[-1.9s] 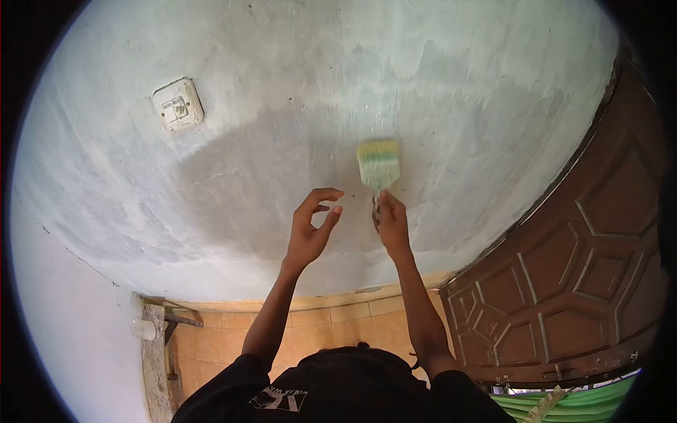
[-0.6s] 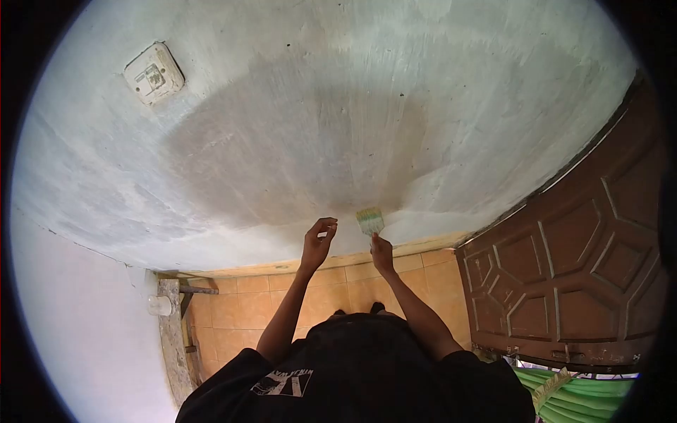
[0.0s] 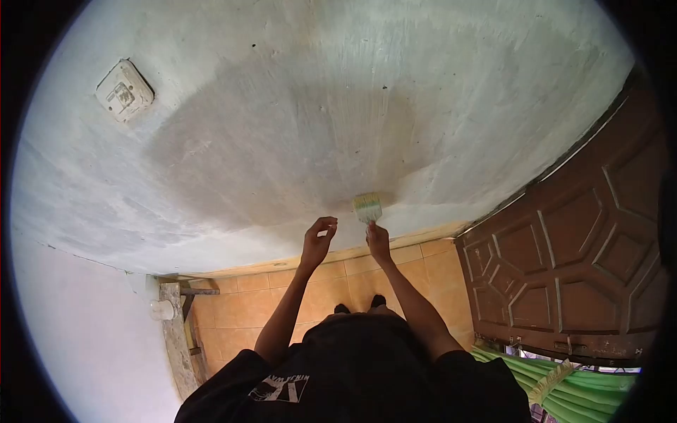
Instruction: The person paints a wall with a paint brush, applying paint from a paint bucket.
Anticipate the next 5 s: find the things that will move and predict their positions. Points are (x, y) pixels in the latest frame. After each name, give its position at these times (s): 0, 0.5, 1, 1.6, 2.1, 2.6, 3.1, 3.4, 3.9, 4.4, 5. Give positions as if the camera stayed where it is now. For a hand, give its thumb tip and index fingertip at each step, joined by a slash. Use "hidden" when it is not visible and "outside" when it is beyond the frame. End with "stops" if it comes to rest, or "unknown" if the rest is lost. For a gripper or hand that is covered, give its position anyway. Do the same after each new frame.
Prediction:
green paint brush: (369, 211) (365, 202) (368, 207) (371, 221) (371, 221) (371, 205) (361, 92) (360, 193) (364, 191) (363, 216) (365, 226)
left hand: (336, 227)/(336, 220) (336, 215)/(336, 207) (331, 220)/(331, 214) (332, 221)/(332, 214) (332, 220)/(333, 214) (329, 210)/(329, 204) (300, 149)/(291, 127) (312, 196)/(307, 181) (319, 206)/(320, 200) (335, 225)/(337, 221) (335, 234)/(335, 228)
right hand: (372, 221)/(373, 237) (368, 211)/(369, 228) (371, 216)/(371, 232) (373, 228)/(376, 242) (373, 229)/(373, 244) (376, 216)/(371, 231) (368, 115)/(360, 139) (364, 208)/(365, 224) (365, 203)/(365, 217) (367, 224)/(366, 238) (368, 234)/(370, 249)

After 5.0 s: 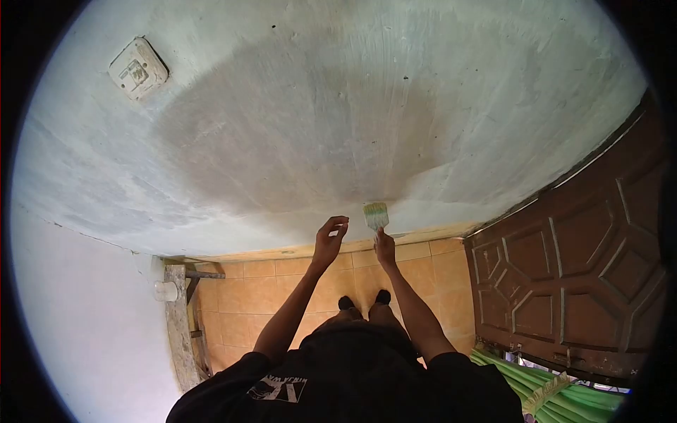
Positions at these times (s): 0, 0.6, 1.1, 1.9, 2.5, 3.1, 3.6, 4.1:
green paint brush: (377, 219) (410, 196) (463, 48) (432, 80) (428, 105) (427, 127) (422, 124) (426, 104)
left hand: (346, 224)/(346, 219) (349, 203)/(351, 197) outside outside outside (358, 2)/outside (361, 7)/outside (361, 15)/outside
right hand: (379, 227)/(379, 243) (413, 216)/(403, 221) (471, 83)/(456, 106) (436, 106)/(424, 128) (431, 128)/(422, 151) (431, 146)/(420, 165) (426, 145)/(417, 164) (429, 128)/(418, 150)

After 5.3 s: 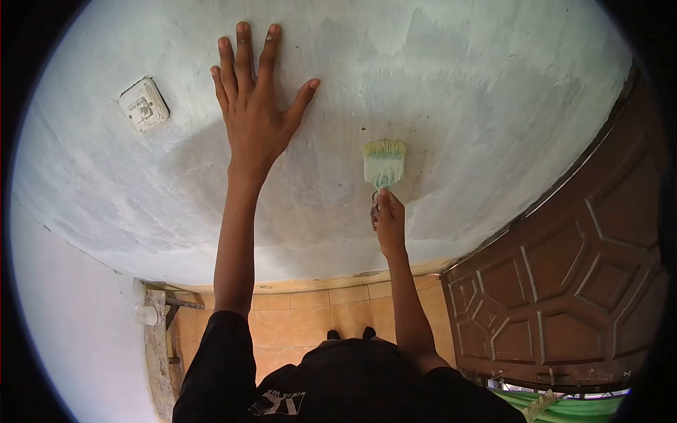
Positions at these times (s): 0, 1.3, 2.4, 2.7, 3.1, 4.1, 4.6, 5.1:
green paint brush: (383, 170) (382, 154) (374, 179) (376, 213) (374, 215) (370, 219) (366, 226) (366, 230)
right hand: (383, 187)/(376, 206) (383, 170)/(379, 191) (374, 194)/(371, 212) (376, 226)/(372, 243) (376, 226)/(374, 243) (370, 230)/(367, 243) (367, 237)/(366, 251) (367, 240)/(366, 254)

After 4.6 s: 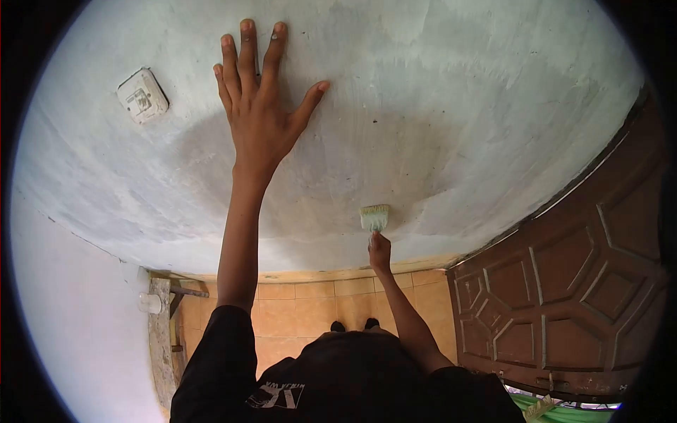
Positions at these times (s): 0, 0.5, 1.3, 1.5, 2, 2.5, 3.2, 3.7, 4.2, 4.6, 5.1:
green paint brush: (374, 221) (374, 224) (376, 236) (371, 238) (371, 239) (377, 241) (378, 227) (385, 217) (383, 217) (383, 210) (381, 189)
right hand: (375, 232)/(373, 246) (375, 235)/(373, 249) (378, 245)/(372, 259) (372, 245)/(369, 259) (373, 246)/(370, 260) (376, 249)/(376, 262) (380, 239)/(378, 253) (384, 230)/(381, 244) (383, 234)/(380, 250) (384, 224)/(382, 241) (383, 205)/(380, 223)

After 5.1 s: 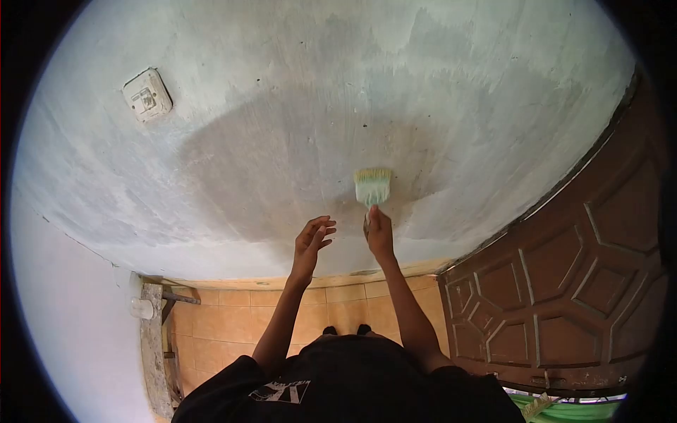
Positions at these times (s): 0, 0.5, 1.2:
green paint brush: (371, 191) (379, 152) (387, 165)
right hand: (373, 207)/(370, 224) (380, 171)/(374, 191) (391, 184)/(379, 205)

